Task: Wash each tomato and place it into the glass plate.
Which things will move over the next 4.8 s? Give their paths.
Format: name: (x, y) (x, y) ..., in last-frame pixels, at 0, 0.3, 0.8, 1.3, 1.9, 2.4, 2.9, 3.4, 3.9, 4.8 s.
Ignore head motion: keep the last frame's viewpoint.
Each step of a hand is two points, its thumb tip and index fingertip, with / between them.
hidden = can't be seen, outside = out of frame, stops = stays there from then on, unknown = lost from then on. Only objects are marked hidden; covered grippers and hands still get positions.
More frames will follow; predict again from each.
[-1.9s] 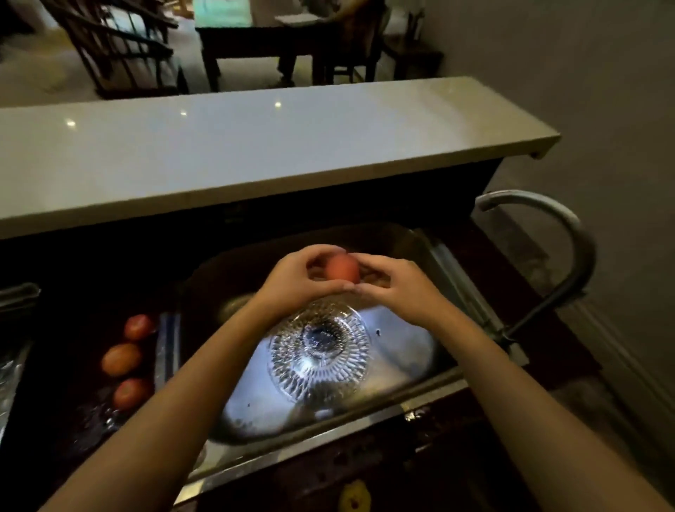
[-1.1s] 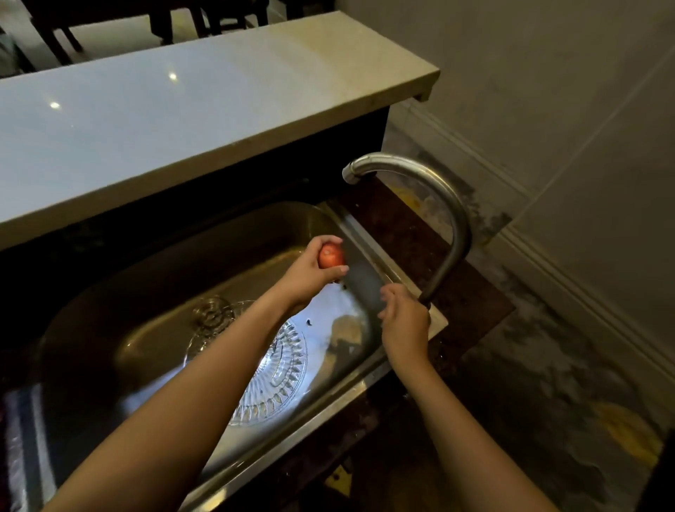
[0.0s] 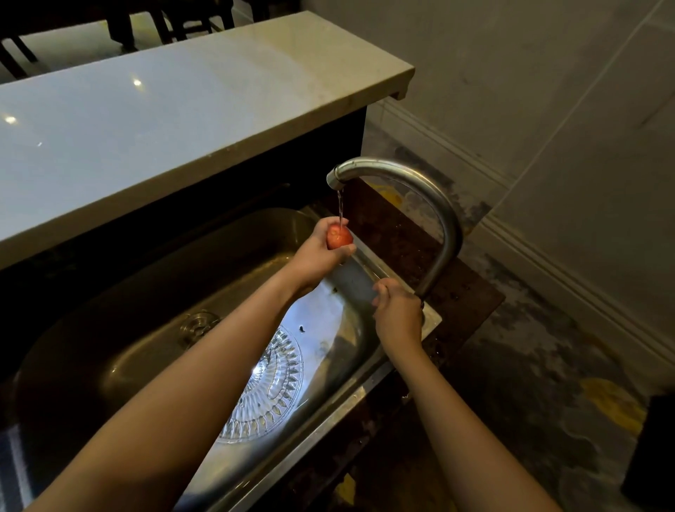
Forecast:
red tomato: (339, 236) (343, 236) (345, 228) (349, 221) (334, 218) (336, 226) (351, 224) (336, 233) (333, 231) (301, 315)
faucet lever handle: (381, 282) (382, 287) (383, 294) (384, 302) stops
left hand: (354, 245)/(348, 223) (337, 216)/(356, 220) (340, 213)/(346, 219) (340, 205)/(347, 214) (327, 194)/(349, 206) (331, 194)/(356, 211) (346, 213)/(363, 210) (349, 239)/(337, 210) (345, 239)/(336, 206) (312, 305)/(304, 311)
right hand: (384, 285)/(376, 286) (364, 226)/(361, 224) (350, 207)/(339, 213) (353, 198)/(341, 210) (335, 206)/(320, 201) (336, 204)/(322, 212) (361, 202)/(336, 210) (338, 211)/(331, 221) (339, 206)/(328, 225) (295, 328)/(295, 300)

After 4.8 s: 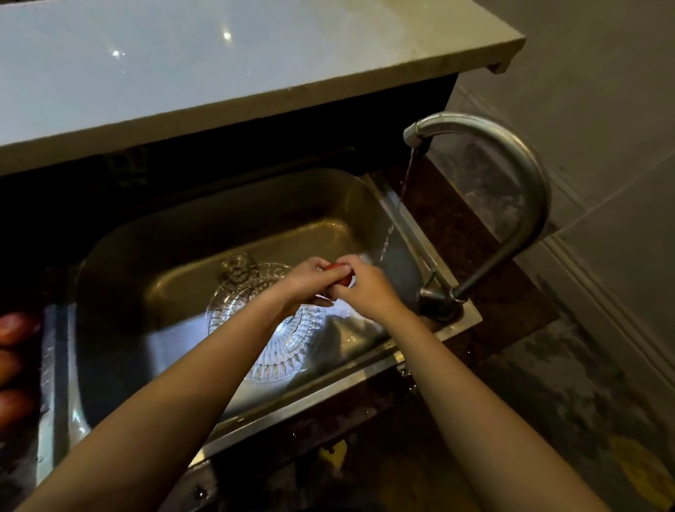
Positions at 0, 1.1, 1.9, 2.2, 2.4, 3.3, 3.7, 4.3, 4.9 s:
red tomato: (339, 274) (270, 319) stops
dark red tomato: (11, 409) (11, 409) (11, 409) (11, 409) (11, 409) (34, 330) (234, 234) (397, 216) (401, 210)
left hand: (350, 269)/(341, 273) (243, 403)/(246, 402) (218, 438)/(226, 419) (48, 438)/(51, 407) outside (25, 347)/(20, 308) (219, 212)/(256, 215) (398, 188)/(406, 209) (404, 184)/(421, 189)
right hand: (329, 287)/(335, 261) (268, 333)/(268, 306) (139, 346)/(146, 304) (52, 368)/(63, 336) (19, 401)/(22, 364) (39, 353)/(27, 303) (227, 261)/(224, 216) (410, 207)/(396, 201) (412, 180)/(396, 180)

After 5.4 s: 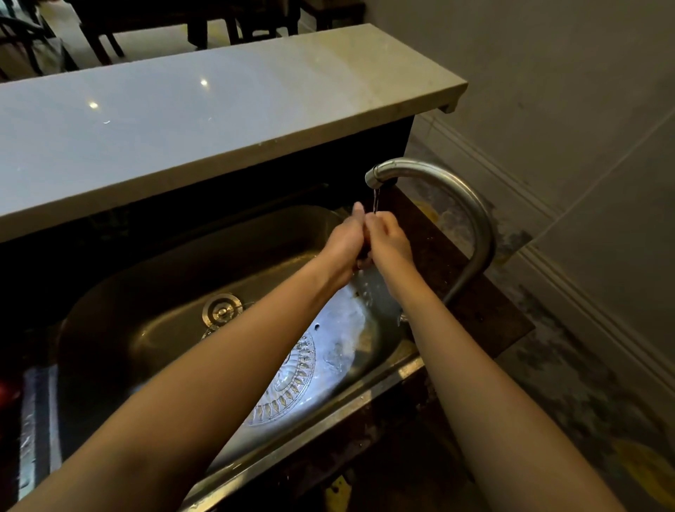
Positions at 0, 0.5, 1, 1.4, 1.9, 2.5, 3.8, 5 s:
dark red tomato: (366, 238) (374, 233) (376, 227) (378, 221) (364, 223) (371, 225) (224, 369) (226, 375)
left hand: (361, 206)/(382, 221) (389, 230)/(394, 223) (388, 247)/(383, 203) (386, 237)/(383, 199) (375, 238)/(369, 200) (382, 242)/(376, 211) (70, 504)/(36, 475) (67, 509)/(34, 470)
right hand: (368, 214)/(358, 223) (389, 215)/(363, 212) (393, 202)/(376, 212) (392, 197)/(367, 221) (375, 201)/(354, 210) (384, 205)/(361, 229) (220, 381)/(220, 354) outside

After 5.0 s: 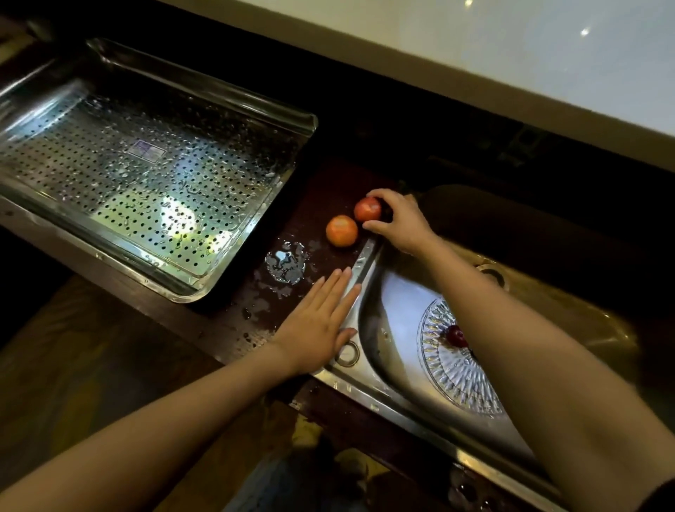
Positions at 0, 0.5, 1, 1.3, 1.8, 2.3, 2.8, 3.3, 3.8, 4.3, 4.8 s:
small red tomato: (367, 210) (502, 204) outside outside outside outside outside outside outside outside outside
left hand: (354, 327)/(355, 283) (462, 197)/(470, 179) outside outside outside outside outside outside outside outside outside
right hand: (365, 224)/(370, 192) (483, 229)/(499, 178) outside outside outside outside outside outside outside outside outside

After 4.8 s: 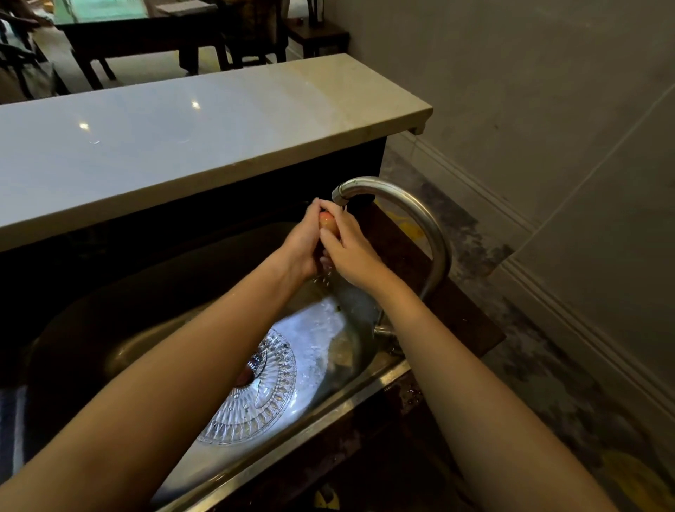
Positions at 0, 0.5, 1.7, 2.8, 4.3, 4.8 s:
small red tomato: (328, 224) (339, 230) (212, 357) (174, 387) hidden hidden
orange-red tomato: outside outside outside outside (296, 264) (341, 256)
left hand: (323, 201)/(350, 225) (335, 205)/(361, 225) (36, 508)/(24, 474) outside (302, 284)/(296, 242) (340, 267)/(339, 234)
right hand: (323, 225)/(317, 202) (327, 245)/(337, 211) (213, 369)/(219, 342) outside/(99, 492) (305, 248)/(288, 257) (354, 243)/(334, 251)

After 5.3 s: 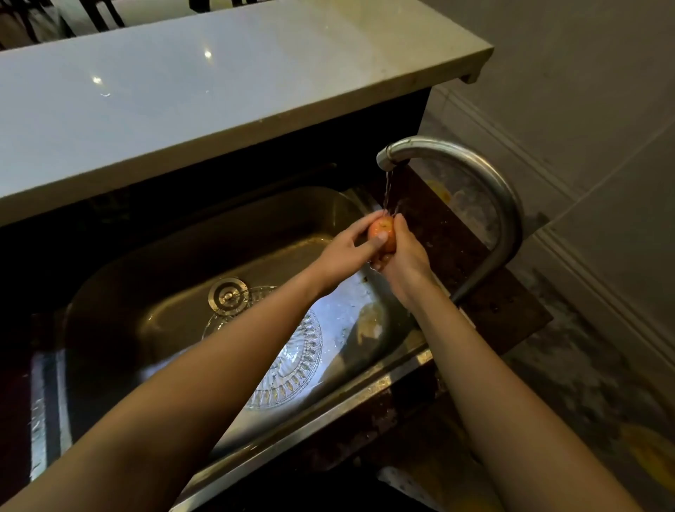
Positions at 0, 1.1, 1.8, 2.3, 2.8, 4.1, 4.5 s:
orange-red tomato: (383, 234) hidden (383, 218) (391, 219) (381, 228) (263, 317) (262, 316)
patterned glass plate: (262, 348) (262, 348) (262, 348) (262, 348) (262, 348) (262, 344) (253, 336)
faucet lever handle: (419, 299) (419, 299) (419, 299) (419, 283) (418, 293) (450, 304) (450, 304)
left hand: (385, 235)/(385, 212) (388, 188)/(389, 194) (389, 196)/(392, 197) (410, 201)/(402, 203) (398, 207)/(391, 210) (272, 322)/(264, 298) (272, 332)/(261, 300)
right hand: (394, 216)/(375, 225) (388, 192)/(374, 220) (409, 201)/(398, 220) (419, 288)/(410, 284) (418, 292)/(410, 285) (310, 313)/(320, 330) (299, 296)/(299, 317)

